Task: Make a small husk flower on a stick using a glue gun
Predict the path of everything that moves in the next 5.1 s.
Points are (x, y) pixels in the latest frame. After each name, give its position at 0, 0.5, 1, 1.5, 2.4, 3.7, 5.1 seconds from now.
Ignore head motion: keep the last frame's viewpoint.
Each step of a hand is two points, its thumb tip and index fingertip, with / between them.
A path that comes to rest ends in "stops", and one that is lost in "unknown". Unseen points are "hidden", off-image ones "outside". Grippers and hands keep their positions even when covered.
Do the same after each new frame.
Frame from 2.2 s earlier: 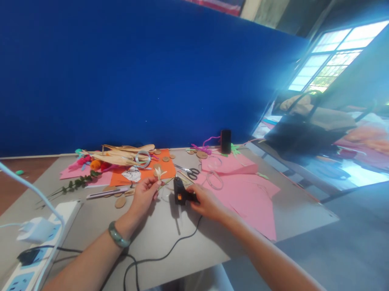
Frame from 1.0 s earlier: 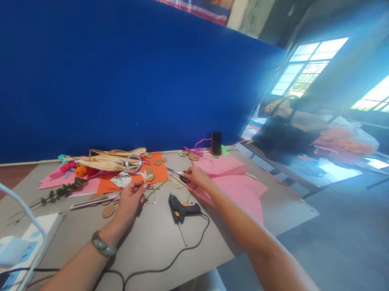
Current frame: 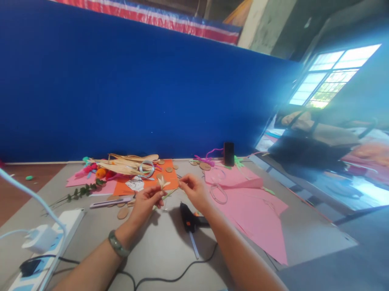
black-handled scissors: (193, 181) (193, 181) (193, 181) (193, 181) (192, 179) (164, 197) (169, 196)
small bunch of pale husk petals: (162, 184) (163, 185) (160, 184) (150, 191) (147, 189) (141, 187) (142, 188)
single pale husk piece: (181, 182) (174, 188) (171, 187) (164, 190) (160, 187) (154, 182) (155, 185)
left hand: (165, 191)/(163, 189) (165, 192)/(161, 192) (164, 190)/(159, 190) (166, 191)/(165, 193) (162, 188)/(159, 194) (157, 182)/(154, 189) (156, 184)/(154, 189)
right hand: (179, 182)/(180, 184) (178, 188)/(180, 187) (175, 187)/(175, 186) (168, 192)/(168, 189) (196, 185)/(196, 184) (165, 204)/(173, 201) (169, 203)/(179, 199)

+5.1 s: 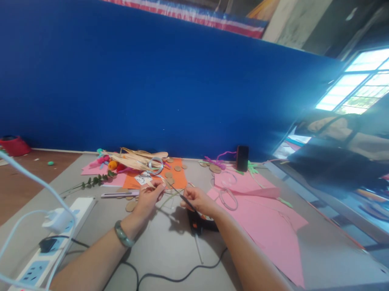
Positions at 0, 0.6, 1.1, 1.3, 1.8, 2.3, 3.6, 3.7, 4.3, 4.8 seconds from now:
black-handled scissors: (183, 198) (185, 197) (184, 198) (184, 198) (182, 198) (183, 198) (189, 188) (187, 189) (186, 188) (183, 193)
small bunch of pale husk petals: (151, 185) (152, 186) (154, 187) (155, 187) (155, 187) (155, 187) (157, 189) (157, 190) (159, 190) (153, 188)
single pale husk piece: (165, 183) (166, 183) (168, 186) (169, 186) (169, 187) (169, 187) (173, 190) (173, 191) (175, 196) (170, 188)
left hand: (166, 183)/(163, 187) (167, 185)/(165, 189) (170, 188)/(169, 190) (172, 189)/(170, 192) (172, 189)/(170, 193) (172, 189)/(169, 192) (174, 190)/(171, 195) (174, 191)/(172, 197) (175, 193)/(174, 193) (170, 186)/(168, 189)
right hand: (178, 204)/(187, 200) (182, 205)/(192, 200) (183, 207)/(190, 203) (182, 208)/(189, 203) (180, 207)/(188, 204) (181, 206)/(188, 204) (178, 197)/(186, 191) (176, 198)/(185, 192) (178, 201)/(178, 196) (177, 205)/(186, 198)

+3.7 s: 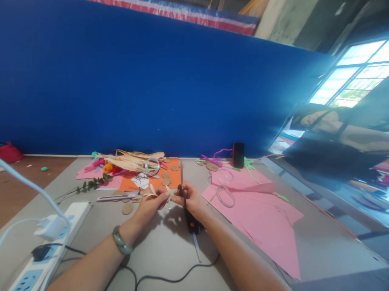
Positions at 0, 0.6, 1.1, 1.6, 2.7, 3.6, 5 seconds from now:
black-handled scissors: (182, 188) (180, 188) (178, 193) (176, 197) (177, 198) (196, 187) (202, 184)
small bunch of pale husk petals: (153, 191) (154, 191) (148, 189) (145, 189) (145, 189) (150, 190) (151, 199)
single pale husk piece: (168, 192) (170, 196) (165, 188) (163, 187) (163, 186) (166, 190) (168, 202)
left hand: (169, 192)/(167, 198) (169, 193)/(170, 193) (165, 186)/(164, 190) (163, 185)/(161, 189) (163, 185)/(160, 190) (168, 189)/(166, 193) (168, 199)/(165, 204)
right hand: (171, 198)/(181, 192) (173, 201)/(174, 196) (172, 205)/(181, 198) (172, 211)/(182, 202) (173, 209)/(185, 199) (201, 191)/(203, 189) (199, 184)/(199, 183)

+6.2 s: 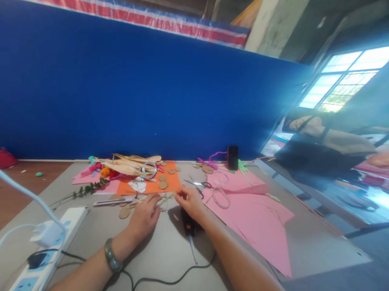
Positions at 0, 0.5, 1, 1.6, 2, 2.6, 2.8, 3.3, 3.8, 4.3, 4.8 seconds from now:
thin wooden stick: (201, 201) (201, 201) (197, 196) (175, 193) (176, 199) (175, 191) (166, 199) (164, 203) stops
left hand: (159, 206)/(165, 199) (162, 200)/(163, 207) (160, 197)/(159, 200) (162, 200)/(160, 201) (163, 210)/(166, 207) (167, 207)/(165, 209) (163, 201)/(162, 203) (164, 202)/(163, 205) (166, 206)/(167, 211) (167, 207)/(167, 212) (169, 208)/(167, 212)
right hand: (175, 195)/(176, 200) (164, 207)/(166, 208) (204, 200)/(204, 198) (176, 194)/(176, 198) (167, 202)/(171, 209) (175, 192)/(176, 201) (170, 199)/(171, 207) (166, 203)/(169, 213) stops

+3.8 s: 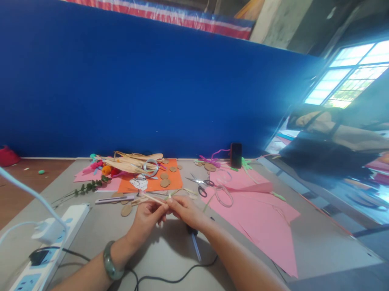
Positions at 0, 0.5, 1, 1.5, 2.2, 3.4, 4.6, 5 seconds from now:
thin wooden stick: (166, 205) (166, 204) (167, 204) (169, 204) (182, 190) (169, 207) (175, 197) (168, 203)
right hand: (167, 198)/(169, 212) (167, 200)/(170, 212) (167, 201)/(172, 212) (169, 199)/(173, 213) (179, 187)/(181, 200) (168, 201)/(168, 218) (174, 192)/(181, 209) (168, 200)/(176, 212)

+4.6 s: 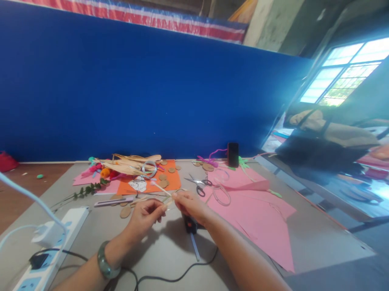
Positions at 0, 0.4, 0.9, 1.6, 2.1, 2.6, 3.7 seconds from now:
single pale husk piece: (168, 202) (167, 197) (165, 199) (164, 198) (164, 196) (167, 197) (167, 199)
thin wooden stick: (173, 196) (166, 203) (166, 204) (173, 193) (167, 198) (166, 203) (166, 205)
right hand: (171, 192)/(179, 208) (166, 200)/(174, 212) (166, 199)/(175, 214) (170, 191)/(180, 203) (168, 194)/(172, 207) (165, 200)/(169, 216) (164, 202)/(167, 217)

